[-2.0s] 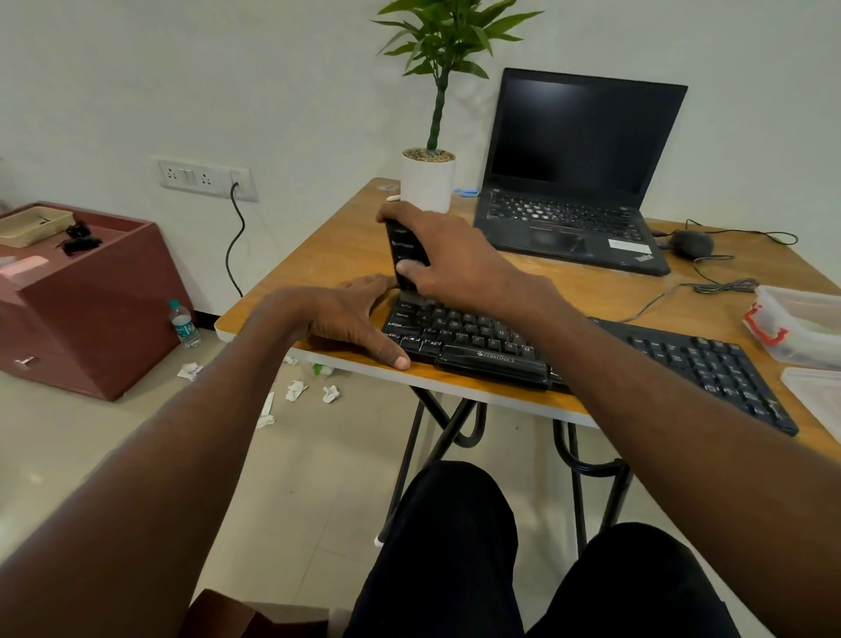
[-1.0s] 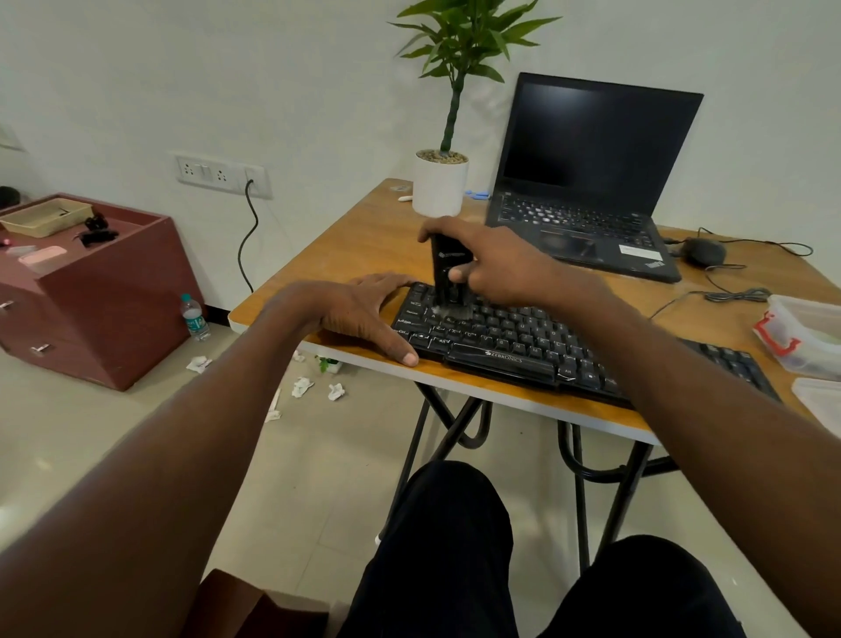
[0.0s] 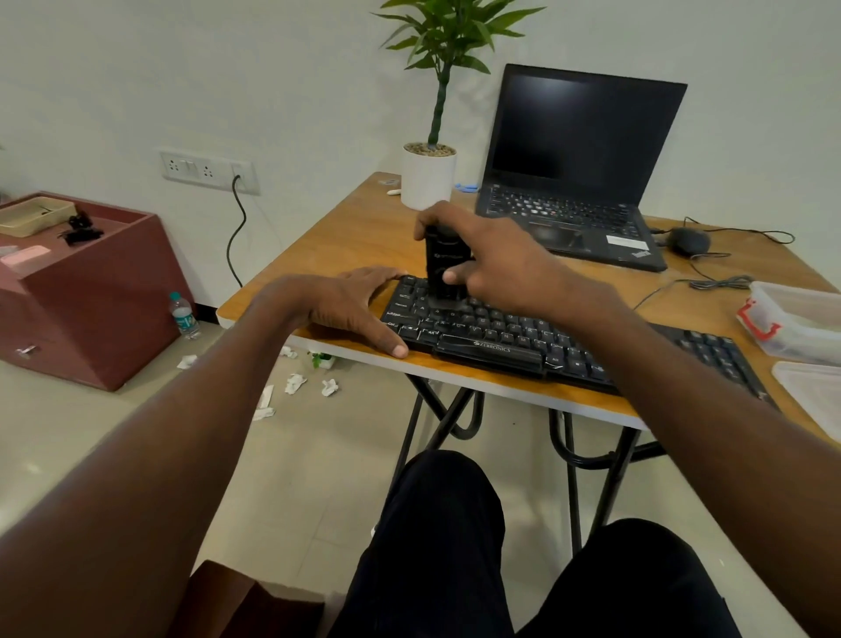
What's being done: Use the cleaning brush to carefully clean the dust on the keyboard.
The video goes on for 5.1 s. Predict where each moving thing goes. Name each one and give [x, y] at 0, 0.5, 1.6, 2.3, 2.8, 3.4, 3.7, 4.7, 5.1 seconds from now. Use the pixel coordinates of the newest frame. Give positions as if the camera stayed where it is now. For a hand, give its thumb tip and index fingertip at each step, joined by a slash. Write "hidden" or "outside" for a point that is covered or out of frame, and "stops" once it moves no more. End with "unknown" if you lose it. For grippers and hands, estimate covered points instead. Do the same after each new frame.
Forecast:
black cleaning brush: [445, 264] [475, 271] [460, 274] [508, 275] [528, 280] [519, 272] [508, 279] [503, 291] [530, 287]
left hand: [400, 351]/[404, 274] [402, 353]/[405, 276] [403, 351]/[406, 275] [406, 352]/[409, 279] [436, 366]/[452, 274] [444, 362]/[446, 262] [442, 362]/[445, 263] [444, 361]/[444, 273] [445, 360]/[444, 274]
right hand: [452, 280]/[420, 237] [478, 276]/[449, 237] [469, 297]/[432, 248] [512, 282]/[497, 220] [525, 284]/[539, 227] [505, 303]/[514, 225] [514, 306]/[492, 237] [518, 306]/[484, 238] [535, 298]/[522, 227]

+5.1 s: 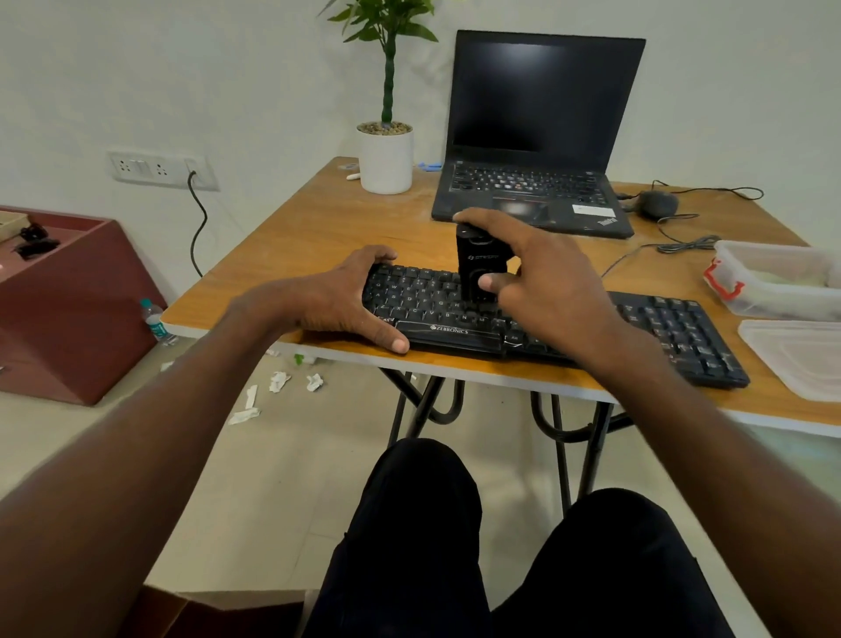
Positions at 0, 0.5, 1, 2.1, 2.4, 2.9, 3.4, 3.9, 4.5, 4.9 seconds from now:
black cleaning brush: [481, 266] [518, 260] [500, 255] [502, 260] [530, 274] [528, 273] [545, 271] [548, 279] [571, 276] [615, 276]
left hand: [401, 349]/[400, 259] [401, 349]/[404, 262] [458, 364]/[462, 259] [460, 371]/[460, 273] [459, 370]/[458, 273] [458, 368]/[459, 272] [490, 341]/[467, 269] stops
right hand: [488, 276]/[466, 202] [527, 267]/[505, 201] [504, 273]/[495, 196] [509, 274]/[493, 203] [538, 288]/[526, 215] [535, 281]/[521, 205] [549, 283]/[559, 213] [558, 292]/[566, 227] [584, 281]/[574, 219] [620, 286]/[619, 220]

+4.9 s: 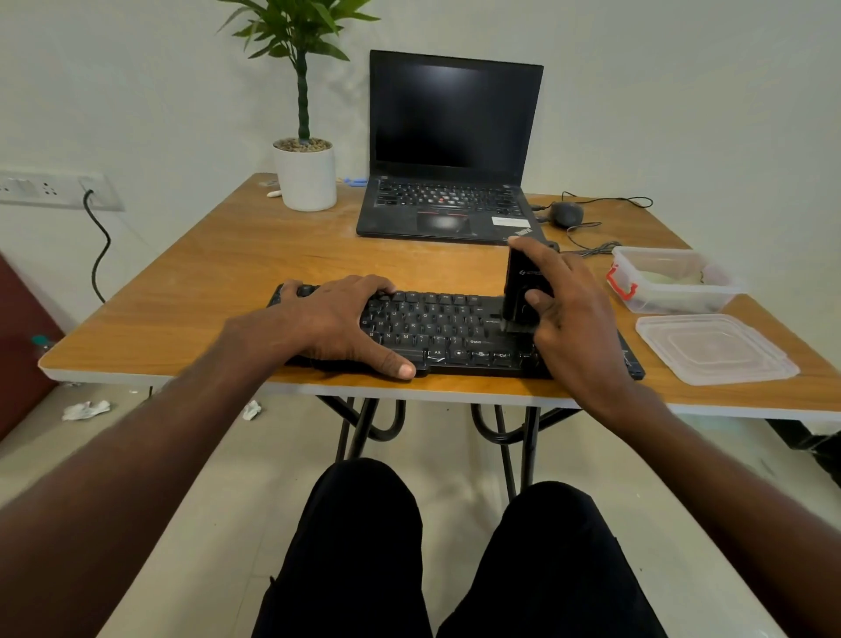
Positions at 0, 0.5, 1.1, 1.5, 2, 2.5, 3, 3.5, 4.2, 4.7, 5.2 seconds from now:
black cleaning brush: [524, 287] [497, 297] [572, 284] [561, 298] [547, 301] [603, 296] [574, 312] [587, 309] [622, 290] [600, 312] [616, 308]
left hand: [415, 363]/[396, 288] [418, 368]/[395, 290] [435, 336]/[404, 286] [462, 342]/[452, 329] [455, 341]/[444, 324] stops
right hand: [530, 296]/[522, 235] [507, 317]/[500, 258] [574, 303]/[597, 245] [569, 314]/[574, 256] [553, 324]/[554, 265] [611, 322]/[623, 256] [601, 336]/[593, 266] [608, 345]/[593, 270] [631, 333]/[627, 256] [623, 337]/[613, 272] [643, 332]/[648, 263]

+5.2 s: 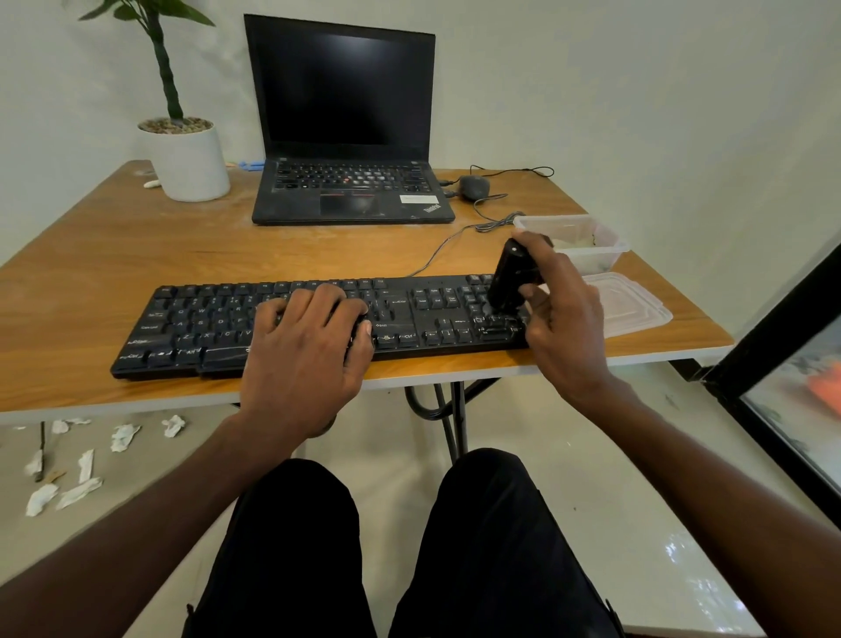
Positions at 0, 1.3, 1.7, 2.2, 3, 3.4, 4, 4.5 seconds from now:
black cleaning brush: [513, 276] [545, 260] [555, 268] [526, 262] [524, 267] [422, 288] [225, 270] [171, 287]
left hand: [357, 326]/[347, 310] [359, 326]/[348, 311] [358, 326]/[349, 309] [358, 325]/[348, 309] [357, 324]/[349, 312] [182, 271]/[184, 273] [168, 387]/[153, 258] [183, 384]/[156, 255]
right hand: [539, 297]/[535, 230] [544, 270]/[569, 223] [548, 264]/[568, 225] [525, 272]/[540, 219] [513, 274]/[528, 223] [414, 289]/[426, 225] [215, 272]/[202, 199] [165, 285]/[113, 222]

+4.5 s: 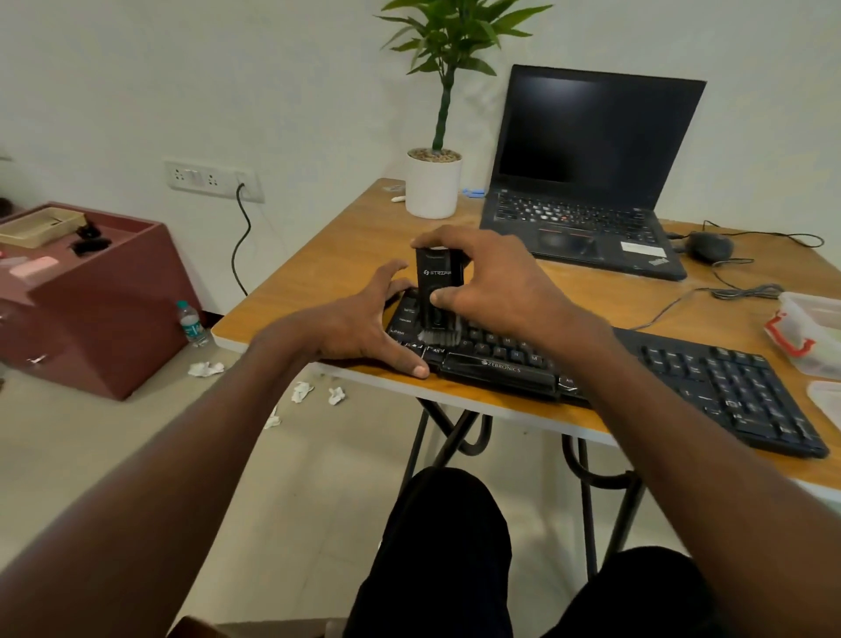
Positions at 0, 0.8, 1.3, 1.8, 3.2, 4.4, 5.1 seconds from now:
black cleaning brush: [439, 293] [465, 292] [456, 301] [534, 320] [628, 319] [655, 340] [719, 334]
left hand: [425, 377]/[417, 262] [424, 377]/[428, 285] [422, 376]/[428, 289] [420, 376]/[430, 290] [502, 317]/[492, 329] [507, 327]/[495, 330] [533, 329]/[505, 332]
right hand: [435, 291]/[416, 234] [462, 295]/[448, 237] [464, 317]/[448, 255] [536, 333]/[509, 272] [620, 332]/[641, 261] [657, 357]/[633, 287] [711, 355]/[721, 275]

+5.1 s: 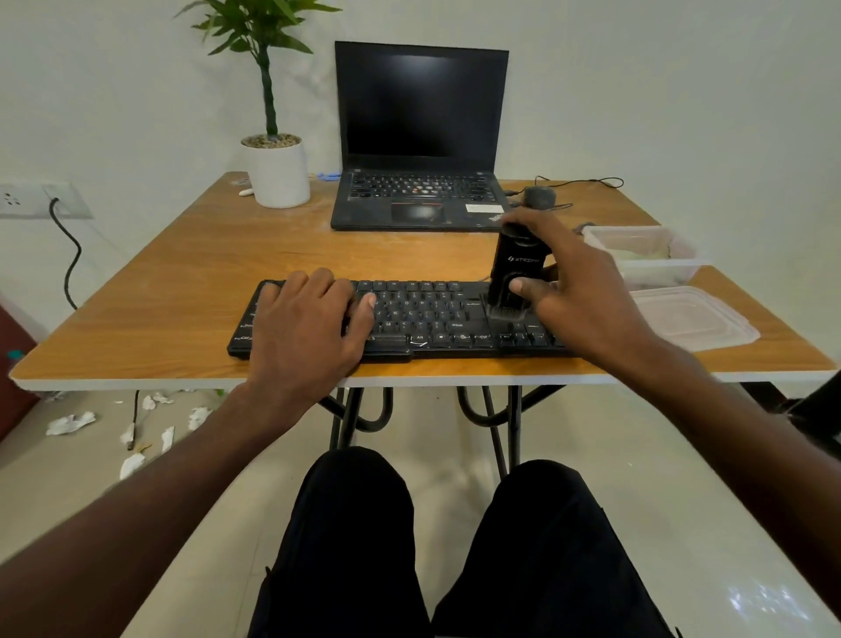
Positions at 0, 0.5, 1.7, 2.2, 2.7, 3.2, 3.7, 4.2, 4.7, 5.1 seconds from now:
black cleaning brush: [515, 270] [546, 288] [598, 287] [616, 283] [593, 284] [611, 291] [630, 283] [642, 304] [642, 298] [611, 301]
left hand: [370, 298]/[351, 306] [399, 325]/[381, 317] stops
right hand: [515, 289]/[505, 220] [550, 302]/[529, 240] [612, 313]/[617, 237] [622, 317]/[624, 239] [607, 316]/[602, 241] [630, 307]/[617, 242] [635, 313]/[644, 246] [631, 317]/[660, 260] [625, 312]/[662, 257] [599, 311]/[624, 258]

